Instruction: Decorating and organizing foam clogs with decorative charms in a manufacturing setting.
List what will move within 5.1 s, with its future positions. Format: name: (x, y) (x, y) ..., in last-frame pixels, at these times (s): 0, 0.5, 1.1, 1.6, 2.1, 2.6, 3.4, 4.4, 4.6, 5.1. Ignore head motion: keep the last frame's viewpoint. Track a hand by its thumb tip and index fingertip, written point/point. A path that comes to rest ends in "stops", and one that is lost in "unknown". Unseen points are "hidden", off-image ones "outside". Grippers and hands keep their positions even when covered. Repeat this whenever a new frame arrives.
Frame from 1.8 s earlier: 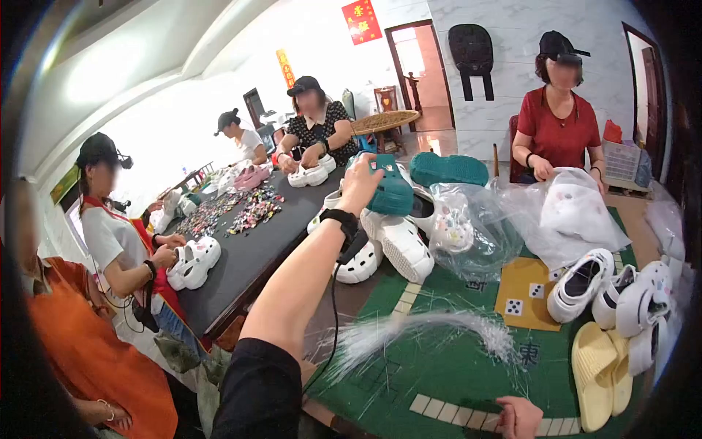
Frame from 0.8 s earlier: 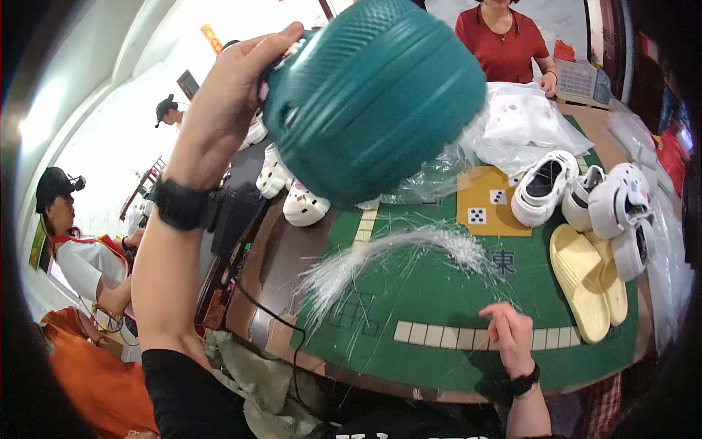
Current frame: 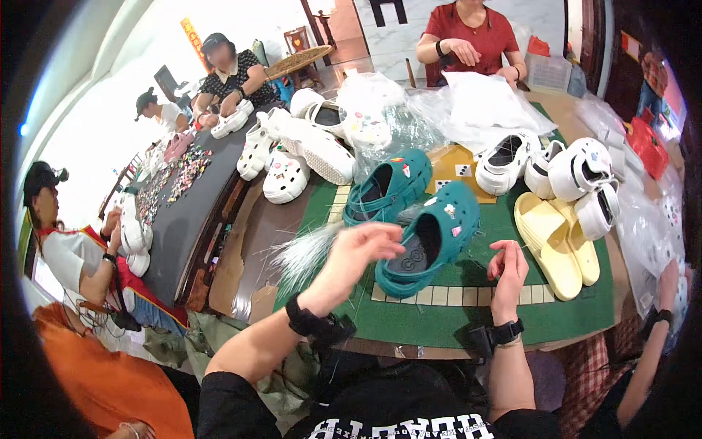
teal clog with charms: (430, 239) (433, 238) (423, 213) (391, 283) (376, 306) stops
teal clog with charms: (388, 189) (393, 191) (384, 189) (339, 256) (341, 282) stops
thin clear plastic tie: hidden (508, 250) (504, 247) (484, 237) hidden hidden hidden (436, 292) (374, 331) (342, 347)
left hand: (387, 237)/(399, 233) (408, 220)/(388, 200) (391, 196)/(379, 190) (361, 283)/(344, 282) (350, 347)/(353, 341) (390, 348)/(402, 339) (400, 350)/(415, 331) (326, 352)/(333, 353) (297, 361)/(303, 364) (325, 351)/(328, 347)
right hand: (513, 242)/(495, 249) (504, 246)/(486, 255) (495, 245)/(479, 254) (506, 236)/(491, 224) (365, 345)/(344, 328) (387, 305)/(374, 299) (411, 304)/(406, 307) (456, 287)/(463, 287) (457, 280)/(466, 293) (342, 322)/(359, 317)

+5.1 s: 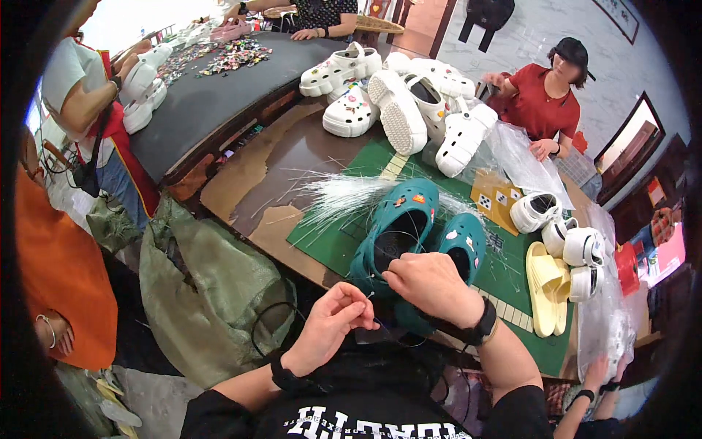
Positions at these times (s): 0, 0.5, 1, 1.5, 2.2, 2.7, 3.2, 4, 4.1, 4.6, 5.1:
teal clog with charms: (455, 252) (455, 252) (455, 252) (455, 252) (496, 297) (597, 228) (591, 222) (588, 172) stops
teal clog with charms: (397, 230) (395, 232) (396, 234) (391, 238) (447, 231) (584, 172) (570, 190) (570, 143) stops
white clog with red and purple charms: (397, 112) (397, 112) (397, 112) (397, 112) (397, 112) (397, 112) (397, 112) (397, 112) (397, 112) (397, 108) (431, 138)
white clog with pink and green charms: (332, 71) (332, 71) (332, 71) (332, 71) (332, 71) (332, 71) (332, 71) (327, 72) (329, 69) (349, 107) (344, 91)
thin clear plastic tie: (378, 302) (401, 265) (388, 273) hidden hidden hidden hidden hidden hidden hidden hidden
left hand: (360, 301)/(363, 298) (392, 267)/(398, 265) (379, 269)/(388, 263) (321, 280)/(327, 271) (349, 306)/(351, 303) (351, 234)/(351, 230) (354, 226)/(377, 194) (354, 64)/(359, 53) (347, 69)/(355, 58) (359, 68)/(360, 60) (359, 64)/(362, 59)
right hand: (389, 276)/(405, 277) (407, 254)/(412, 255) (491, 207)/(483, 198) (643, 344)/(644, 336) (482, 255)/(494, 237) (608, 192)/(614, 175) (587, 199)/(592, 203) (559, 252)/(560, 242) (539, 252)/(541, 241) (404, 147)/(423, 135) (461, 174)/(465, 149)

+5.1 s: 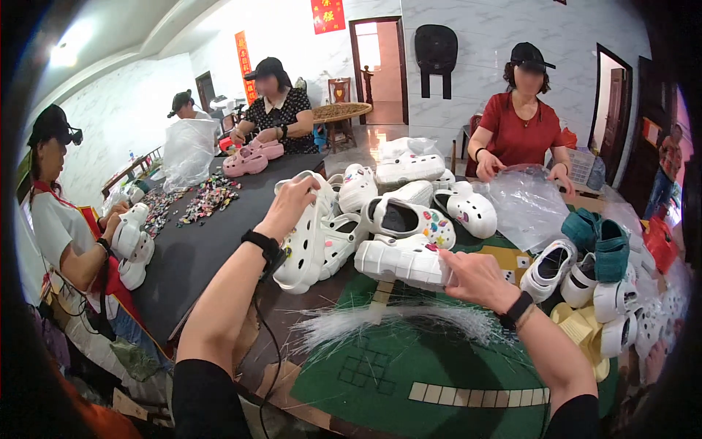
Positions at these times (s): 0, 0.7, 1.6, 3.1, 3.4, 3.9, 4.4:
white clog with red and purple charms: (404, 263) (462, 297) (498, 340) (455, 416) (474, 416) (461, 401) (464, 402)
white clog with red and blue bow charm: (408, 195) (408, 195) (408, 195) (400, 406) (405, 413) (402, 393) (405, 391)
white clog with pink and green charms: (302, 236) (296, 253) (268, 236) stops
white clog with star and round charms: (412, 223) (412, 223) (343, 264) stops
left hand: (310, 198)/(311, 189) (303, 218)/(305, 209) (310, 206)/(309, 198) (419, 418)/(403, 412) (370, 420)/(376, 398) (372, 408)/(368, 382) outside
right hand: (450, 283)/(447, 255) (516, 329)/(510, 296) (541, 376)/(546, 344) (506, 385)/(491, 369) (509, 418)/(522, 388) (480, 410)/(491, 387) outside

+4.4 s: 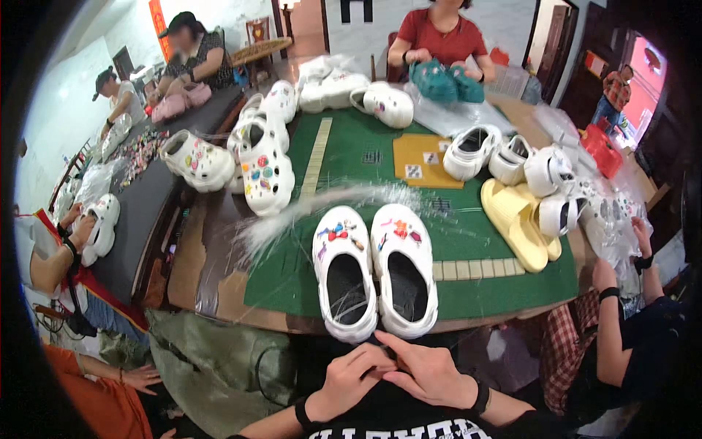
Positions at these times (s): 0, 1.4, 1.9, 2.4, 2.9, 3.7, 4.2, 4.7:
white clog with red and blue bow charm: (344, 272) (344, 272) (344, 272) (339, 276) (342, 276) (334, 273) (361, 283) (351, 278)
left hand: (387, 367)/(389, 361) (392, 324)/(399, 317) (329, 342)/(333, 338) (340, 333)/(348, 326) (360, 296)/(370, 290) (362, 315)/(370, 309) (393, 330)/(404, 322) (386, 349)/(397, 326)
right hand: (384, 377)/(385, 336) (405, 309)/(403, 305) (382, 332)/(369, 319) (371, 321)/(369, 315) (367, 289)/(362, 292) (422, 245)/(424, 256) (545, 217)/(535, 225) (614, 263)/(616, 245)

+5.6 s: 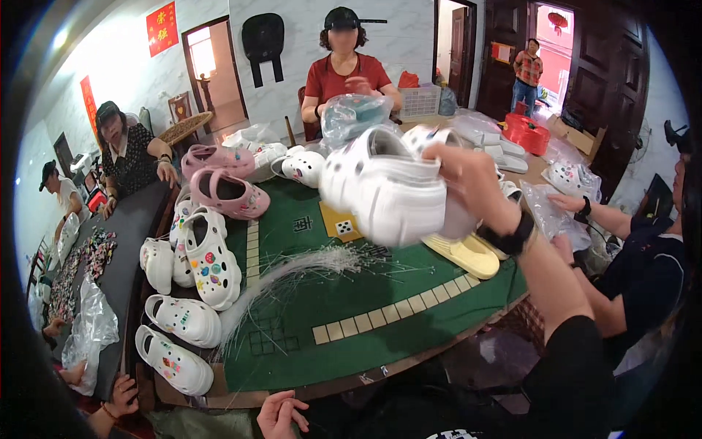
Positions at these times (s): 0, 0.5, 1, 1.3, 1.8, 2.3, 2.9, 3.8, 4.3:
white clog with red and purple charms: (444, 176) (458, 165) (478, 153) hidden hidden hidden hidden hidden hidden
white clog with red and blue bow charm: (382, 189) (473, 188) (482, 183) hidden hidden hidden hidden hidden hidden
white clog with green lettering charm: (183, 319) (183, 319) (183, 319) (186, 324) (187, 351) (267, 372) stops
white clog with pink and orange charms: (174, 361) (174, 361) (174, 361) (183, 363) (247, 352) (324, 340) (324, 340) (321, 342) (309, 380)
left hand: (287, 404)/(291, 394) (200, 387)/(203, 380) (164, 344)/(151, 310) (178, 332)/(169, 324) (207, 346)/(217, 336) (331, 380)/(321, 363) (317, 408)/(322, 408) (324, 391)/(329, 383) (265, 438)/(267, 433)
right hand: (433, 176)/(427, 159) (449, 138)/(449, 132) (491, 136)/(491, 130) (423, 148)/(412, 101) (331, 298)/(304, 286) (352, 345)/(325, 318) (343, 387)/(333, 387) (337, 377)/(332, 374) (370, 301)/(382, 309)

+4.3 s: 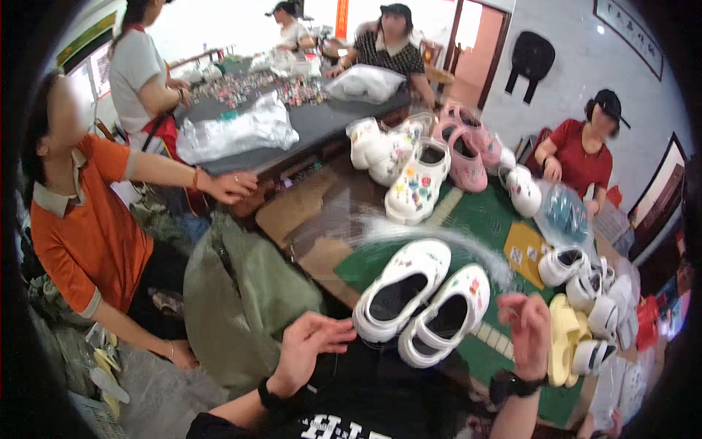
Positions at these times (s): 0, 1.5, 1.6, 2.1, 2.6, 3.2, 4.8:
white clog with green lettering charm: (401, 290) (400, 284) (401, 285) (401, 288) (398, 289) (396, 288) (592, 282)
white clog with pink and orange charms: (445, 315) (445, 315) (445, 315) (445, 315) (445, 315) (454, 312) (618, 300)
left hand: (330, 325)/(335, 323) (388, 311)/(395, 311) (388, 311)/(396, 311) (393, 311)/(401, 310) (389, 315)/(399, 312) (332, 313)/(343, 317) (360, 171)/(366, 171)
right hand: (533, 308)/(526, 321) (402, 307)/(397, 302) (402, 308)/(398, 303) (470, 282)/(472, 278) (509, 321)/(512, 308) (409, 314)/(411, 302) unknown

